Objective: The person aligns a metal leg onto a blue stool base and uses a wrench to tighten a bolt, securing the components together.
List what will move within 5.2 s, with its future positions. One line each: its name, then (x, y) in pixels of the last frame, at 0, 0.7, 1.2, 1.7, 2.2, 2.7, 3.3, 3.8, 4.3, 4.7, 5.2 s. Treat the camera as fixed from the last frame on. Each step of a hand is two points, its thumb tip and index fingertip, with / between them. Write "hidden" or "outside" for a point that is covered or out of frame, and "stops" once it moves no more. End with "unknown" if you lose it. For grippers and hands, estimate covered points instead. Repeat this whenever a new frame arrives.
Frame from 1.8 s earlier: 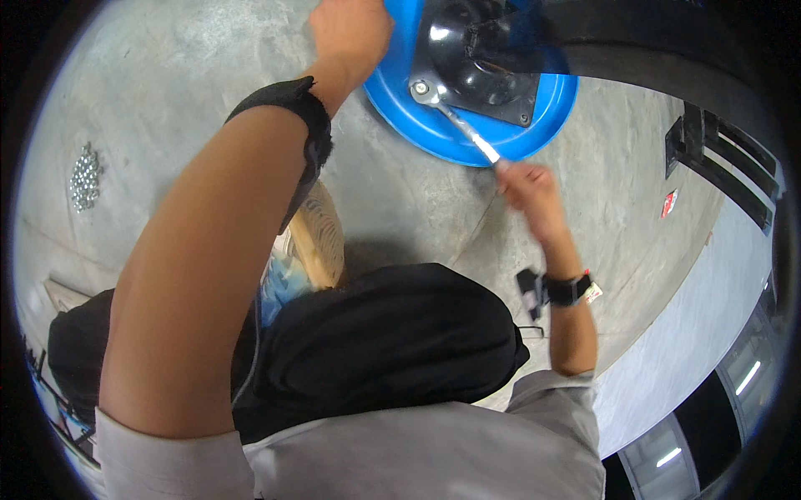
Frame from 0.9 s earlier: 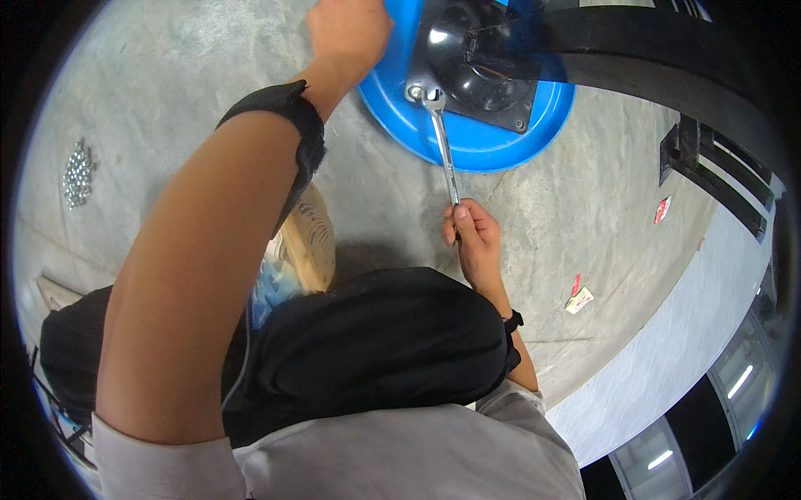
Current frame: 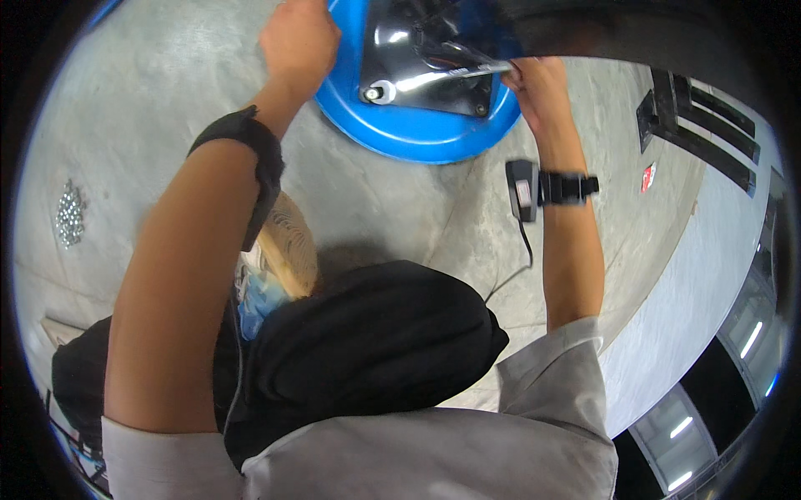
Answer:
silver combination wrench: (444, 75) (409, 148) (429, 135) (466, 80) (407, 154) (419, 139) (456, 87) (450, 103) (435, 138) (406, 154) (416, 137)
right hand: (516, 47)/(509, 53) (432, 201)/(417, 200) (464, 174)/(457, 176) (546, 68)/(537, 68) (419, 213)/(404, 213) (446, 180)/(434, 183) (520, 61)/(520, 62) (500, 104)/(504, 117) (475, 176)/(464, 184) (423, 200)/(413, 207) (439, 178)/(430, 192)

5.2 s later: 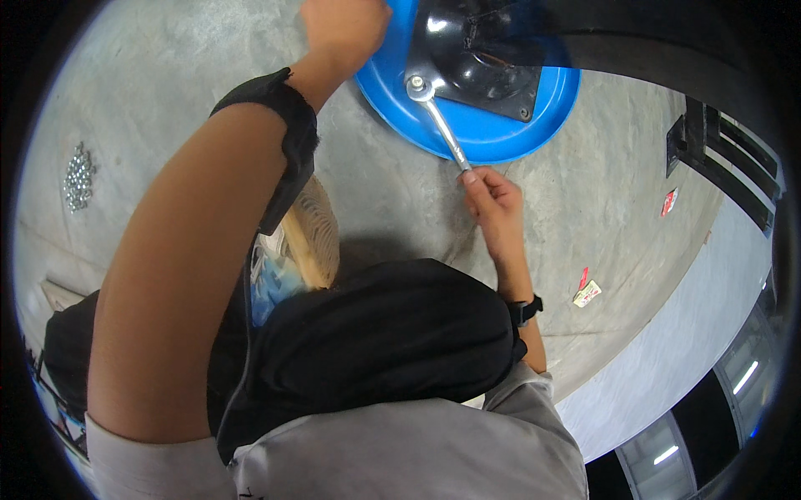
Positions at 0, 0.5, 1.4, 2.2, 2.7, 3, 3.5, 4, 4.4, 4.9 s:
silver combination wrench: (444, 131) (476, 119) (491, 160) (419, 151) (386, 133) (386, 147) (416, 141) (406, 159) (381, 148) (370, 145)
right hand: (464, 175)/(453, 189) (516, 135)/(524, 150) (547, 173)/(527, 188) (421, 191)/(405, 210) (383, 179)/(364, 191) (384, 193)/(369, 203) (433, 183)/(414, 190) (397, 203)/(386, 202) (363, 186)/(351, 201) (346, 178)/(333, 195)

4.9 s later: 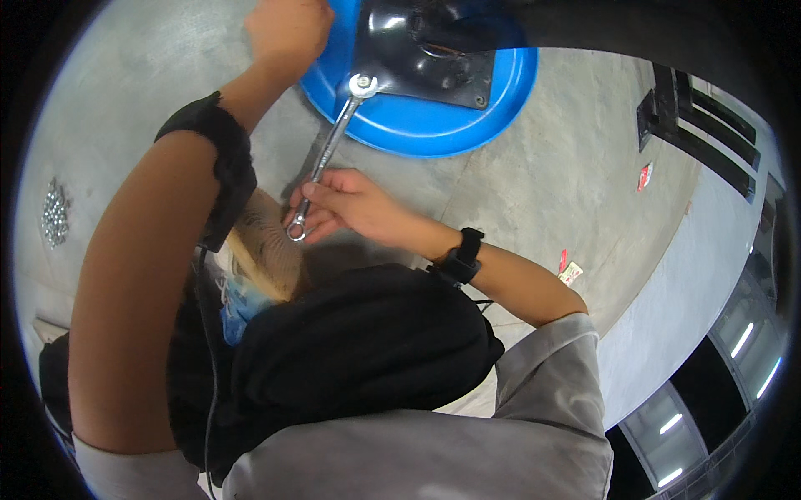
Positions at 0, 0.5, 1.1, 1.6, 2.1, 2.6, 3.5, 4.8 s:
silver combination wrench: (328, 150) (318, 146) (330, 144) (420, 117) (481, 152) (398, 147) (431, 119) (381, 160)
left hand: outside outside outside (161, 130)/(176, 99) (250, 147)/(251, 130) (325, 69)/(313, 94) (323, 74)/(307, 101) (331, 73)/(314, 95)
right hand: (307, 186)/(296, 204) (294, 176)/(284, 201) (304, 171)/(295, 199) (440, 146)/(438, 169) (510, 188)/(493, 206) (418, 191)/(407, 201) (464, 149)/(460, 157) (389, 211)/(377, 205)

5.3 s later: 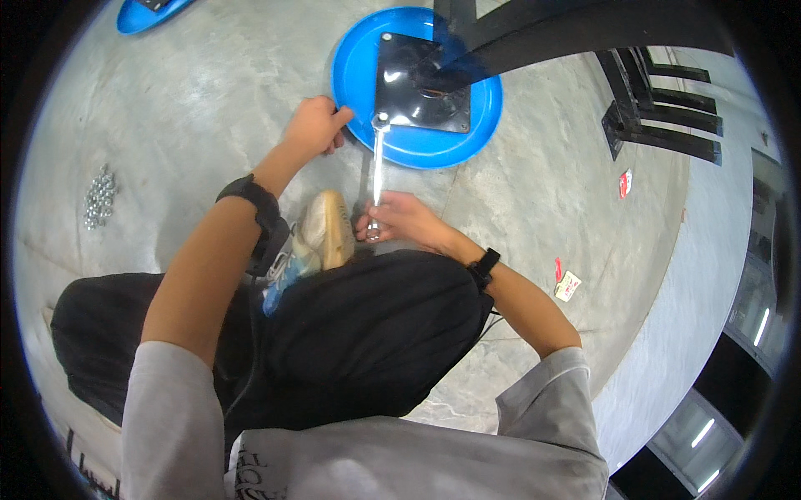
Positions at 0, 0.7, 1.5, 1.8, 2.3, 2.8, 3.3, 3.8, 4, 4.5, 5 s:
silver combination wrench: (377, 175) (443, 122) (409, 172) (399, 172) (388, 172) (367, 168) (401, 171) (421, 151) (440, 123) (453, 101) (422, 161)
right hand: (373, 210)/(364, 215) (489, 123)/(484, 131) (421, 210)/(410, 208) (417, 211)/(406, 209) (398, 208)/(389, 209) (369, 198)/(361, 208) (409, 204)/(399, 213) (446, 177)/(442, 183) (485, 122)/(483, 128) (511, 96)/(506, 100) (450, 196)/(442, 182)

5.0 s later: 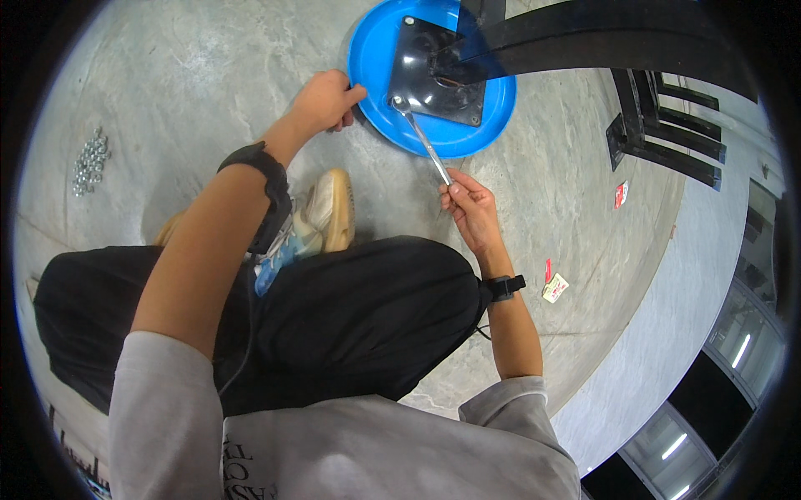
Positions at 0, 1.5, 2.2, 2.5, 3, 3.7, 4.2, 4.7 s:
silver combination wrench: (428, 149) (456, 98) (456, 126) (418, 157) (419, 150) (450, 110) (478, 89) (426, 150)
right hand: (453, 187)/(446, 172) (509, 88)/(504, 99) (486, 173)/(474, 162) (433, 198)/(422, 188) (435, 189)/(425, 180) (499, 107)/(493, 117) (541, 106)/(528, 111) (446, 191)/(436, 178)

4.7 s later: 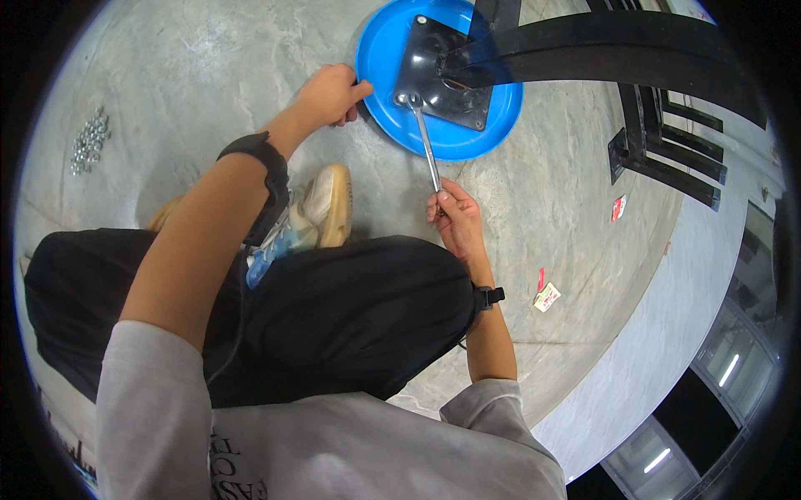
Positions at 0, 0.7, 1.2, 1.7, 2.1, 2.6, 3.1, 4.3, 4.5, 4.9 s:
silver combination wrench: (428, 151) (400, 155) (381, 150) (459, 135) (488, 100) (402, 158) (395, 161) (461, 114) (465, 95) (519, 195)
right hand: (445, 194)/(436, 180) (400, 193)/(386, 197) (368, 178)/(353, 195) (479, 157)/(475, 164) (553, 109)/(542, 110) (415, 206)/(406, 201) (392, 207)/(387, 202) (500, 119)/(500, 129) (514, 84)/(514, 91) (566, 239)/(555, 224)

